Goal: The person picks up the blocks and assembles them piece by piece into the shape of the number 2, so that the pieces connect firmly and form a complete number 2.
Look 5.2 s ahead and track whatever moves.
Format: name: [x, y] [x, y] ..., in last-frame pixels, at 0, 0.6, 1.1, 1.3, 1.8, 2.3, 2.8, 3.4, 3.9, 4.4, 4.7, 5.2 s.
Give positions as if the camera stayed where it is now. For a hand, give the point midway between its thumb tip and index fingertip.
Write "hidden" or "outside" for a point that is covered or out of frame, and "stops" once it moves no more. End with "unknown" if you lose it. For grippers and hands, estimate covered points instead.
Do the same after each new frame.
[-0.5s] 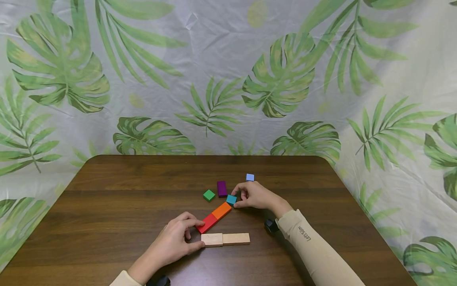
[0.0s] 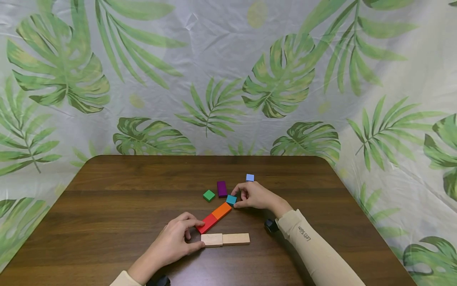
right hand: [236, 201] [238, 193] [245, 188] [247, 188] [248, 189] [249, 190] [249, 190] [249, 190] [249, 189] [245, 189] stops

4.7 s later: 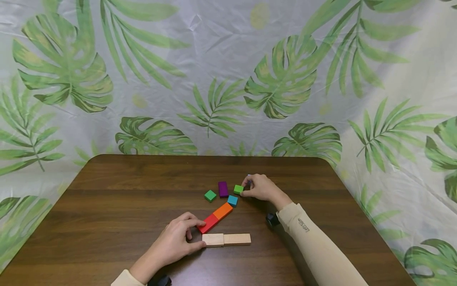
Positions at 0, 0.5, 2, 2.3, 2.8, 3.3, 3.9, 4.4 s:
right hand: [245, 190] [243, 190] [239, 190] [238, 190] [238, 190] [239, 191] [244, 185] [236, 185]

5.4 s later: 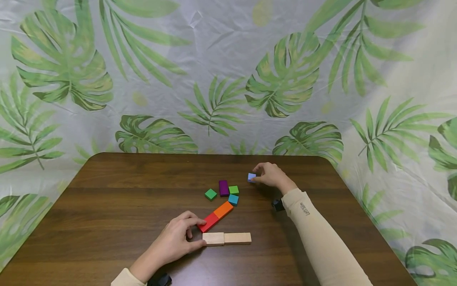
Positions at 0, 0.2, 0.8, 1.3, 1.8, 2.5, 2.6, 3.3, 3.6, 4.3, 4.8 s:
light blue square block: [251, 177] [251, 177] [252, 177] [250, 177] [244, 179] [237, 177] [236, 178] [230, 179] [228, 180] [222, 181] [223, 181]
right hand: [255, 176] [256, 177] [256, 178] [254, 178] [248, 178] [240, 177] [240, 178] [234, 179] [232, 180] [226, 181] [227, 180]

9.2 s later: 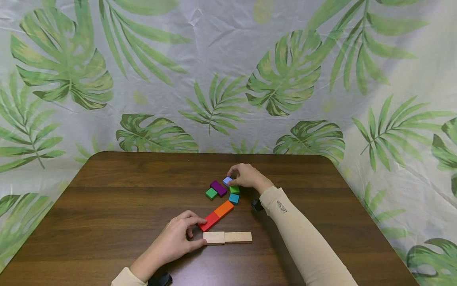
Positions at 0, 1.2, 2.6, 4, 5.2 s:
purple rectangular block: [218, 188] [218, 188] [213, 188] [212, 185] [215, 179]
right hand: [231, 180] [224, 189] [220, 190] [221, 185] [222, 179]

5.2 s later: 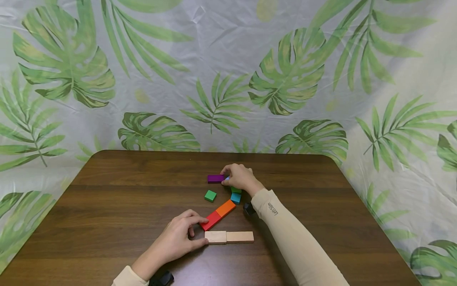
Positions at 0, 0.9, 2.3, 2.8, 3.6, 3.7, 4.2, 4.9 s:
right hand: [224, 179] [224, 178] [223, 178] [219, 185] [214, 194] [214, 195] [212, 195] [208, 192]

